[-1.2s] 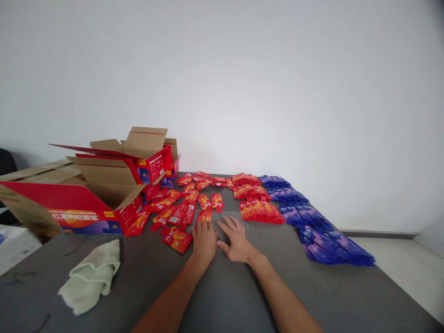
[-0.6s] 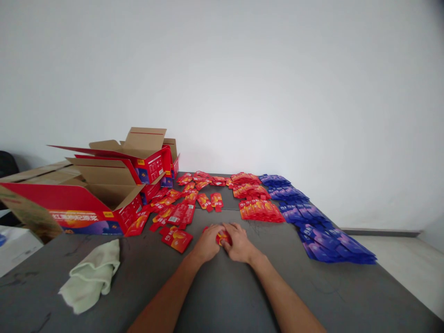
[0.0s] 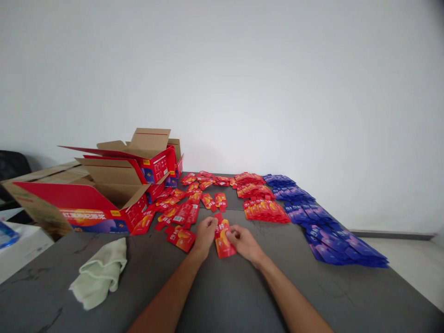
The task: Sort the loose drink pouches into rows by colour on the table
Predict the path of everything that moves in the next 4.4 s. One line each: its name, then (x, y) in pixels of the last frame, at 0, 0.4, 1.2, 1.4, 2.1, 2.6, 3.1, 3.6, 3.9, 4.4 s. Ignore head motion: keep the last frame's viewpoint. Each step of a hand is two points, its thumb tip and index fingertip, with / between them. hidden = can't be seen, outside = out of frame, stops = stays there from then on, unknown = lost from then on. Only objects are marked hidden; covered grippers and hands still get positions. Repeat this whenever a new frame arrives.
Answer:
red drink pouch: (223, 238) (229, 233) (233, 234) (241, 237) (241, 237) (241, 237) (241, 237) (241, 240) (242, 239) (238, 238)
red drink pouch: (191, 214) (191, 214) (191, 214) (192, 213) (213, 222) (223, 222) (229, 221) (226, 234) (231, 236) (230, 234)
left hand: (217, 220)/(218, 225) (225, 234)/(220, 223) (216, 232)/(209, 222) (212, 226)/(202, 217) (219, 228)/(216, 221) (215, 224)/(217, 224) (220, 221)/(212, 211) (224, 231)/(218, 220) (222, 232)/(224, 227) (228, 241)/(234, 242)
right hand: (227, 233)/(225, 234) (234, 230)/(235, 223) (231, 239)/(227, 229) (232, 237)/(229, 229) (238, 238)/(235, 234) (236, 231)/(232, 221) (236, 224)/(232, 223) (245, 256)/(238, 230) (240, 253)/(234, 229) (233, 254)/(226, 235)

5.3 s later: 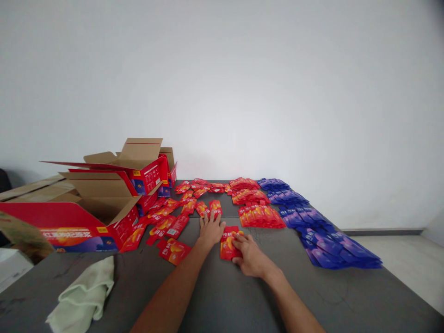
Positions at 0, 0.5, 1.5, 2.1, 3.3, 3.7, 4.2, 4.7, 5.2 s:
red drink pouch: (215, 209) (212, 226) (212, 236) (222, 239) (224, 245) (224, 245) (224, 245) (230, 259) (226, 267)
red drink pouch: (203, 210) (194, 229) hidden (189, 243) (189, 243) (189, 243) (189, 243) (189, 243) (195, 246)
left hand: (224, 223)/(220, 214) (220, 245)/(218, 237) (202, 236)/(211, 233) (220, 234)/(217, 231) (220, 243)/(222, 242) (230, 263)/(229, 248) (234, 263)/(233, 247) (245, 285)/(241, 264) (199, 252)/(204, 242)
right hand: (235, 261)/(231, 246) (236, 261)/(231, 243) (233, 265)/(228, 242) (228, 237)/(231, 248) (234, 263)/(231, 244) (240, 266)/(233, 241) (239, 265)/(231, 248) (247, 285)/(239, 263) (237, 262)/(232, 255)

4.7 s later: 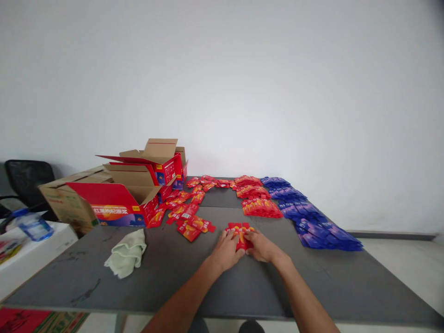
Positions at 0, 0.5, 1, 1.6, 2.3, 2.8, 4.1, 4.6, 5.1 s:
red drink pouch: (203, 225) (206, 225) (211, 231) (217, 223) (220, 233) (227, 237) (224, 234) (224, 234) hidden
red drink pouch: (189, 231) (189, 231) (189, 231) (189, 231) (189, 231) (189, 231) (192, 231) (213, 237) (218, 235)
left hand: (244, 251)/(242, 239) (208, 229)/(213, 224) (208, 231)/(210, 227) (217, 217)/(215, 216) (222, 227)/(217, 230) (225, 236)/(226, 236) (197, 241)/(202, 237) (209, 243)/(219, 232) (221, 250)/(225, 239)
right hand: (247, 253)/(240, 239) (239, 235)/(235, 231) (232, 236)/(226, 234) (230, 230)/(227, 225) (244, 230)/(241, 226) (239, 253)/(236, 238) unknown

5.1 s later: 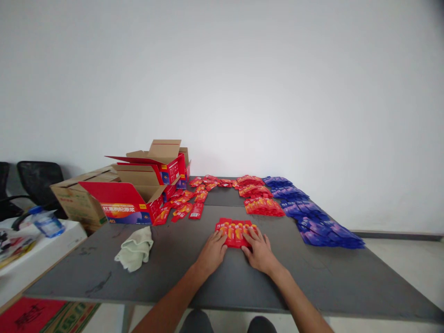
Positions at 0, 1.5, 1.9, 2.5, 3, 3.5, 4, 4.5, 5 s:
red drink pouch: (196, 211) (198, 211) (222, 215) (251, 231) (252, 234) stops
left hand: (225, 247)/(229, 236) (195, 216)/(197, 217) (216, 225)/(217, 224) (253, 243)/(246, 233) (253, 247)/(248, 234) (224, 231)/(222, 221) (182, 220)/(182, 213) (178, 205)/(175, 199) (184, 212)/(185, 208)
right hand: (245, 247)/(243, 233) (213, 225)/(210, 221) (226, 224)/(226, 214) (260, 241)/(256, 235) (261, 247)/(257, 238) (230, 229)/(226, 221) (187, 220)/(183, 214) (180, 219)/(178, 206) (188, 227)/(185, 215)

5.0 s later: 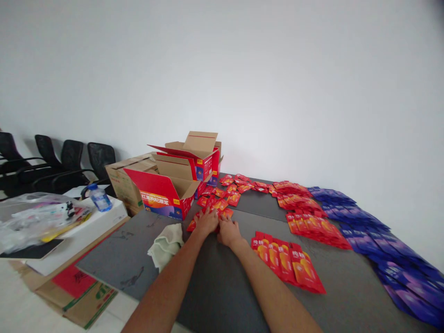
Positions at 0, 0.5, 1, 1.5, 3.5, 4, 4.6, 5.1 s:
red drink pouch: (226, 215) (239, 238) (242, 245) (240, 242) (297, 258) (298, 265) (289, 264) hidden
red drink pouch: (194, 223) (202, 246) (205, 250) stops
left hand: (216, 215)/(216, 210) (228, 238)/(230, 231) (232, 254)/(239, 247) (238, 245)/(241, 242) unknown
right hand: (220, 235)/(217, 219) (235, 270)/(229, 242) (243, 264)/(230, 253) (250, 248)/(242, 242) (306, 281)/(305, 263) (308, 288)/(302, 269) (297, 274)/(289, 259) (261, 257)/(253, 247)

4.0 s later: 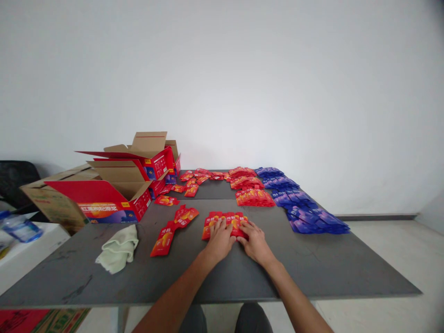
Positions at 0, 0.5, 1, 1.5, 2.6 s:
red drink pouch: (187, 217) (187, 217) (188, 214) (198, 214) (224, 223)
left hand: (234, 238)/(233, 224) (223, 235)/(225, 221) (188, 221)/(191, 216) (187, 213)/(194, 209) unknown
right hand: (241, 238)/(238, 227) (231, 230)/(228, 222) (205, 227)/(200, 222) (207, 221)/(209, 210) (230, 229)/(226, 221)

